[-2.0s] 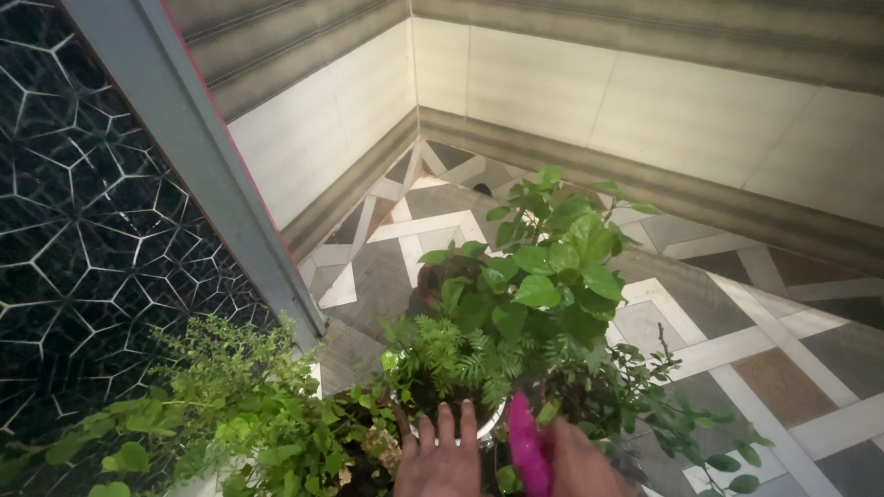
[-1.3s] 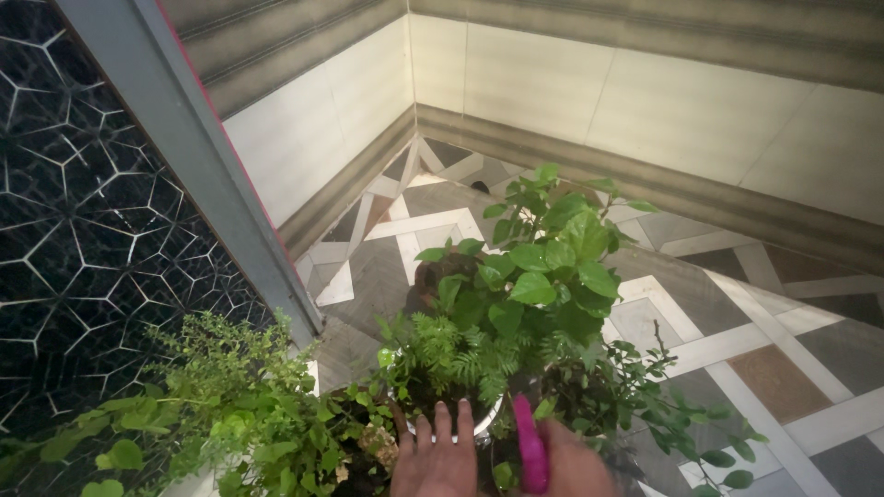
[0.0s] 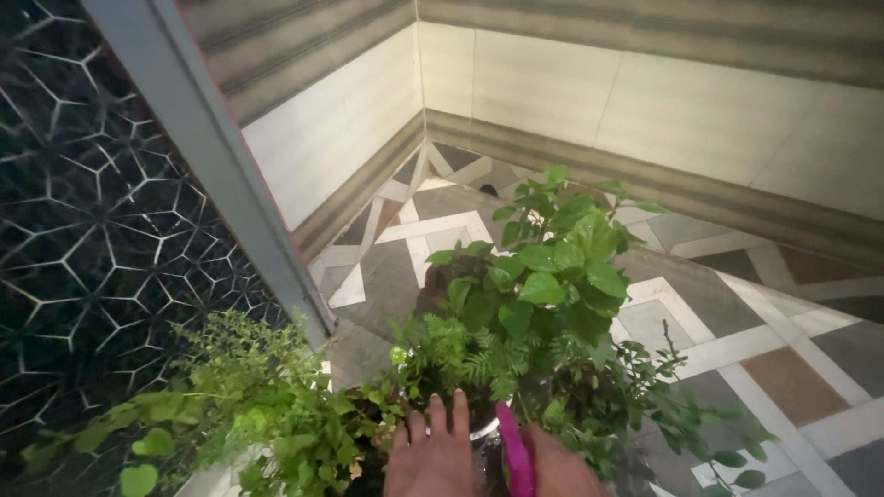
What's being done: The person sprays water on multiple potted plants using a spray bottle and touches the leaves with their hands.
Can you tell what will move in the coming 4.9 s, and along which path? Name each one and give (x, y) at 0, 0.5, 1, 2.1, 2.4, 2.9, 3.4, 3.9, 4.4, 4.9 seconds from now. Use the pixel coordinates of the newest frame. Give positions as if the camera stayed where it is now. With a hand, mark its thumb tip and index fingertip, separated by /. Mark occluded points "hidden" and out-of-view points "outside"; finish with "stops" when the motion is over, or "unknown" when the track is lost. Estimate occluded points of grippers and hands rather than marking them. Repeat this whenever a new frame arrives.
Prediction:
left hand: (478, 479)/(451, 386) (479, 496)/(444, 393) (468, 458)/(459, 398) (485, 474)/(466, 401) (482, 467)/(466, 398) (480, 463)/(467, 401) (479, 471)/(466, 402) (482, 466)/(468, 399) (481, 463)/(467, 396) (492, 483)/(466, 400)
right hand: (515, 458)/(521, 426) (517, 455)/(521, 433) (525, 448)/(530, 431) (526, 461)/(531, 426) (521, 459)/(531, 435) (522, 466)/(527, 431) (520, 470)/(529, 438) (532, 471)/(534, 428) (533, 458)/(541, 417) (530, 464)/(540, 415)

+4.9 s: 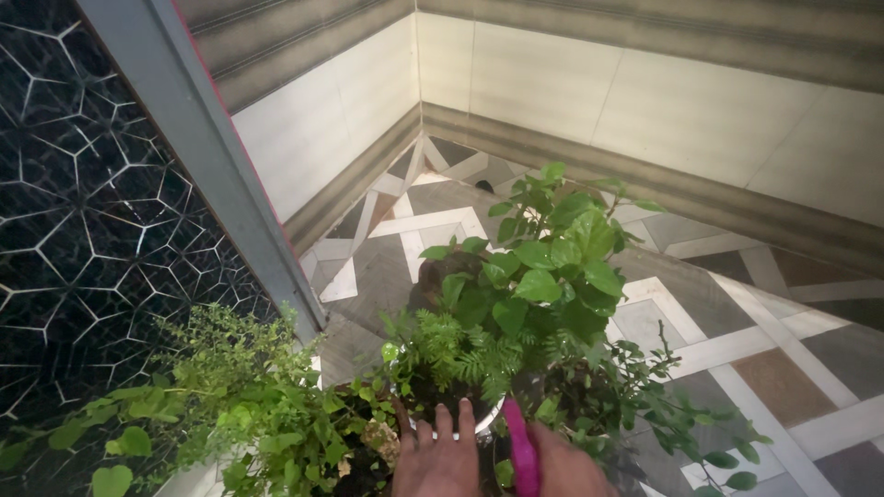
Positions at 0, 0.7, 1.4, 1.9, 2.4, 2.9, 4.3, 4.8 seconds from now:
pink spray bottle: (522, 454) (539, 443) (604, 449) (605, 457) (606, 458) (590, 452) (573, 442) (549, 458)
left hand: (483, 483)/(458, 397) (484, 496)/(454, 392) (429, 331)/(430, 345) (427, 336)/(426, 346) (426, 338)/(428, 351) (438, 338)/(438, 350) (436, 354)/(438, 346) (433, 355)/(441, 352)
right hand: (521, 463)/(533, 413) (532, 475)/(531, 421) (590, 388)/(575, 392) (621, 388)/(589, 398) (606, 412)/(585, 402) (582, 421)/(564, 414) (558, 448)/(533, 442) outside

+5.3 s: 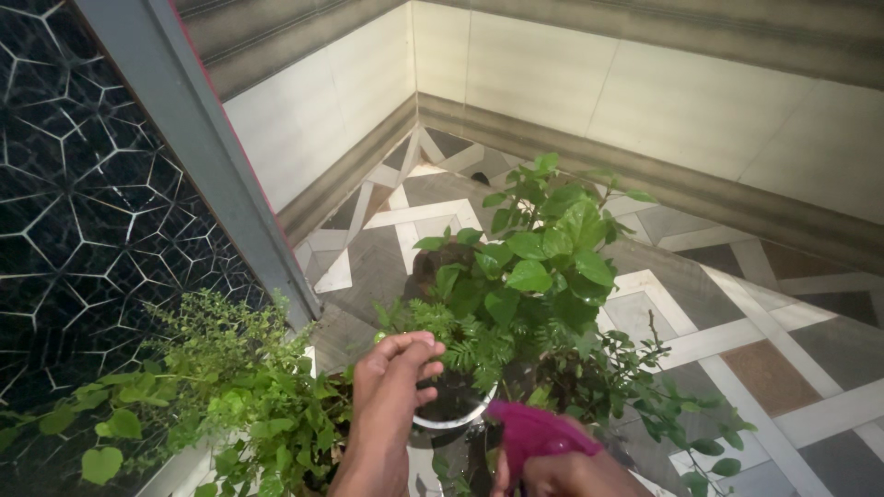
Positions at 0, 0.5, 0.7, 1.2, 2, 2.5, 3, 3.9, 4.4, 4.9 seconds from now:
pink spray bottle: (539, 443) (572, 421) (573, 420) (574, 420) (575, 419) (597, 419) (619, 418) (610, 415) (562, 405) (504, 415)
left hand: (426, 339)/(432, 338) (428, 358)/(441, 332) (429, 376)/(440, 339) (461, 352)/(458, 357) (440, 386)/(465, 348) (461, 365)/(462, 353) (466, 359)/(466, 353) (555, 457)/(535, 368) (570, 429)/(548, 362) (528, 394)/(539, 378)
right hand: (544, 487)/(515, 482) (534, 410)/(539, 420) (536, 410)/(541, 424) (541, 410)/(549, 412) (545, 408)/(549, 416) (580, 406)/(576, 412) (607, 383)/(597, 375) (590, 383)/(596, 391) (531, 375)/(548, 387) (542, 382)/(521, 384)

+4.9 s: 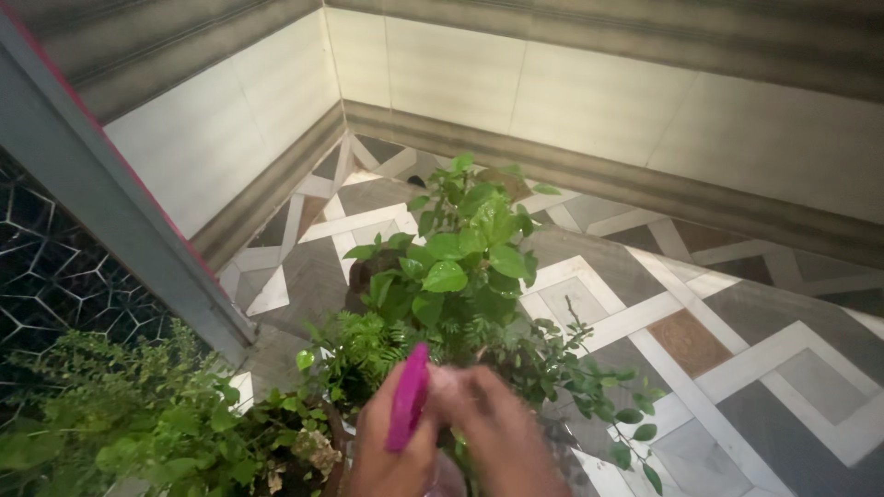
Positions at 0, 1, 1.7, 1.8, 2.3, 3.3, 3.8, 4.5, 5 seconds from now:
pink spray bottle: (412, 417) (444, 457) (446, 461) (441, 457) (427, 460) (431, 451) (460, 464) (457, 466) (449, 466)
left hand: (432, 392)/(446, 375) (481, 439)/(472, 494) (481, 454)/(476, 482) (469, 433)/(461, 484) (451, 445)/(413, 463) (451, 477)/(464, 438) (470, 487)/(473, 451) (475, 492)/(479, 448) outside/(476, 474)
right hand: (442, 379)/(431, 383) (627, 365)/(630, 407) (623, 369)/(627, 398) (622, 366)/(630, 398) (615, 381)/(624, 392) (600, 383)/(603, 400) (598, 409)/(589, 364) (601, 387)/(604, 400) (595, 388)/(601, 398)

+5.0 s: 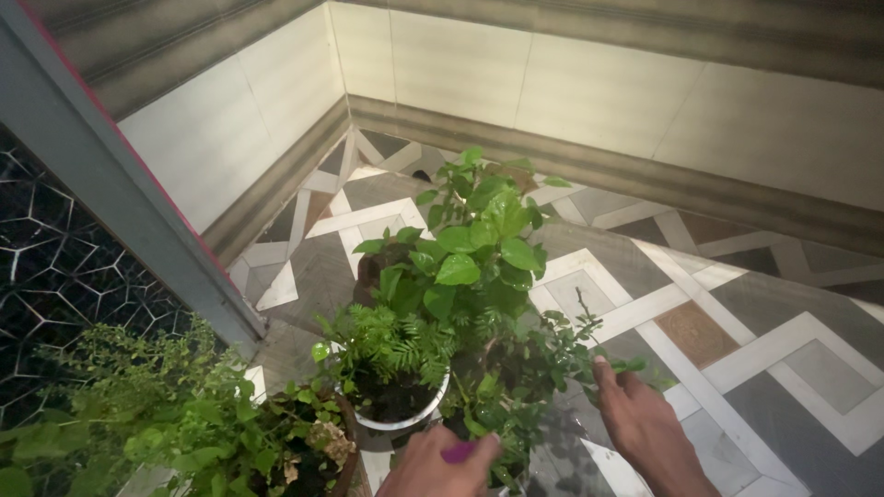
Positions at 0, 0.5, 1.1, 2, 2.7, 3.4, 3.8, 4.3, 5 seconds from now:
pink spray bottle: (460, 456) (451, 451) (447, 416) (488, 398) (483, 424) (518, 432) (504, 429) (515, 430) (486, 417)
left hand: (483, 490)/(487, 464) (480, 434)/(449, 455) (466, 386)/(449, 376) (431, 362)/(469, 354) (377, 339)/(410, 350) (427, 380)/(415, 347) (391, 357)/(426, 367) (394, 347)/(430, 363) (423, 363)/(407, 357)
right hand: (604, 379)/(610, 388) (616, 407)/(595, 356) (464, 474)/(459, 416) (451, 402)/(474, 347) (486, 369)/(469, 394) (575, 379)/(529, 403) (579, 374)/(537, 362) (586, 379)/(532, 381) (440, 415)/(438, 389)

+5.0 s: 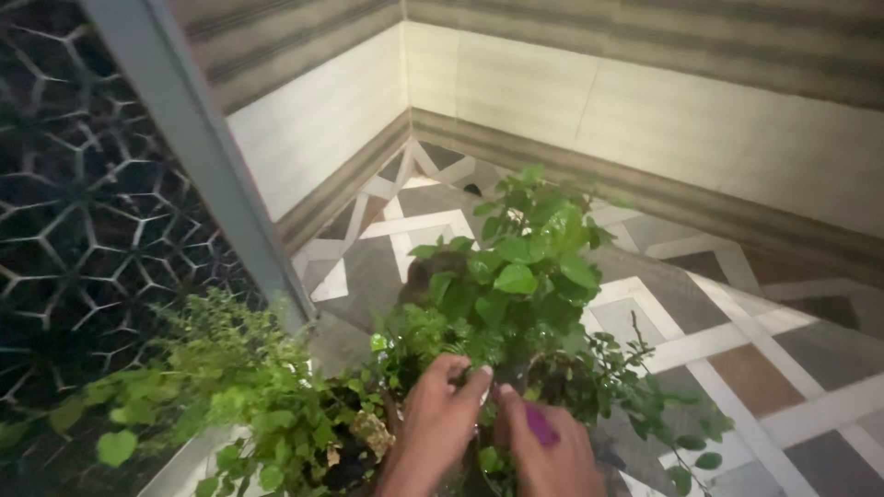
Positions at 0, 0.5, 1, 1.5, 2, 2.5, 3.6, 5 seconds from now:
pink spray bottle: (540, 429) (519, 429) (379, 475) (428, 475) (398, 477) (400, 463) (405, 454) (412, 444)
left hand: (484, 368)/(465, 362) (493, 406)/(471, 384) (302, 415)/(293, 408) (300, 418)/(268, 415) (280, 416)/(289, 406) (290, 414)/(279, 422) (241, 453)/(286, 415) (292, 406)/(312, 411)
right hand: (496, 421)/(493, 396) (482, 407)/(487, 418) (332, 448)/(333, 449) (382, 429)/(387, 438) (338, 465)/(369, 445) (369, 459)/(380, 446) (392, 433)/(396, 451) (405, 423)/(402, 435)

